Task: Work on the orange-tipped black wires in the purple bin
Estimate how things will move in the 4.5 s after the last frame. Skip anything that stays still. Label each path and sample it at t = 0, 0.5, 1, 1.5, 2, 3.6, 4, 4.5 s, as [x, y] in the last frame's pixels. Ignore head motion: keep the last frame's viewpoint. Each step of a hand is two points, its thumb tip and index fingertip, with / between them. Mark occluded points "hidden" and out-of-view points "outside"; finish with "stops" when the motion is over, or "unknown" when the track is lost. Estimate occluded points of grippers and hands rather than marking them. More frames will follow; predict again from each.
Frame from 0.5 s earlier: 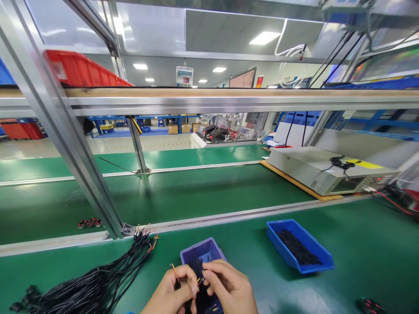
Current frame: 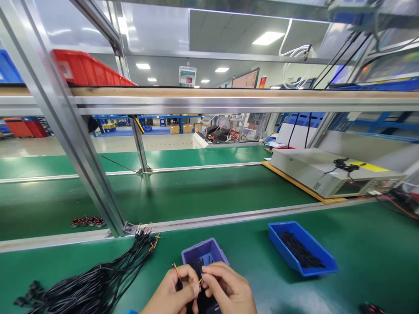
black cable with orange and yellow wire tips: [190, 288] [188, 285] [188, 287] [191, 290] [190, 292] [189, 309] [203, 288] [199, 292]
left hand: [202, 280]/[197, 290] [200, 274]/[195, 287] [200, 278]/[196, 284] [203, 283]/[197, 290] [204, 285]/[197, 290] outside/[194, 298] [201, 299]/[198, 288] [203, 285]/[197, 289]
right hand: [205, 274]/[200, 270] [208, 270]/[201, 275] [205, 276]/[194, 275] [201, 274]/[201, 286] [213, 270]/[199, 263] unknown

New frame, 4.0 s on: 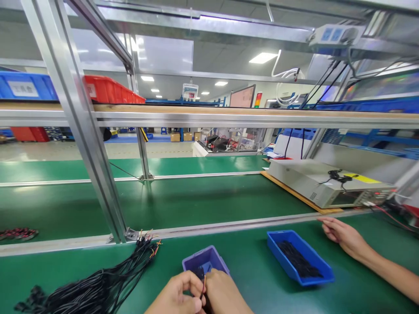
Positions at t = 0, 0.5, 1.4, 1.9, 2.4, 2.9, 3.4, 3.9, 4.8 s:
black cable with orange and yellow wire tips: [203, 294] [200, 296] [200, 294] [199, 296] [199, 295] [199, 297] [199, 302] [203, 309] [197, 300]
left hand: [201, 300]/[198, 293] [203, 288]/[197, 294] [202, 285]/[196, 295] [203, 288]/[196, 297] [203, 288]/[196, 297] [203, 288]/[196, 298] [205, 295]/[196, 300] [208, 304]/[198, 309] [202, 302]/[195, 290]
right hand: [203, 283]/[204, 296] [204, 287]/[204, 297] [208, 281]/[204, 292] [216, 276]/[204, 283] [216, 280]/[204, 281] [214, 284]/[203, 286] [219, 277]/[203, 272] [215, 279]/[201, 284] [212, 289]/[204, 298]

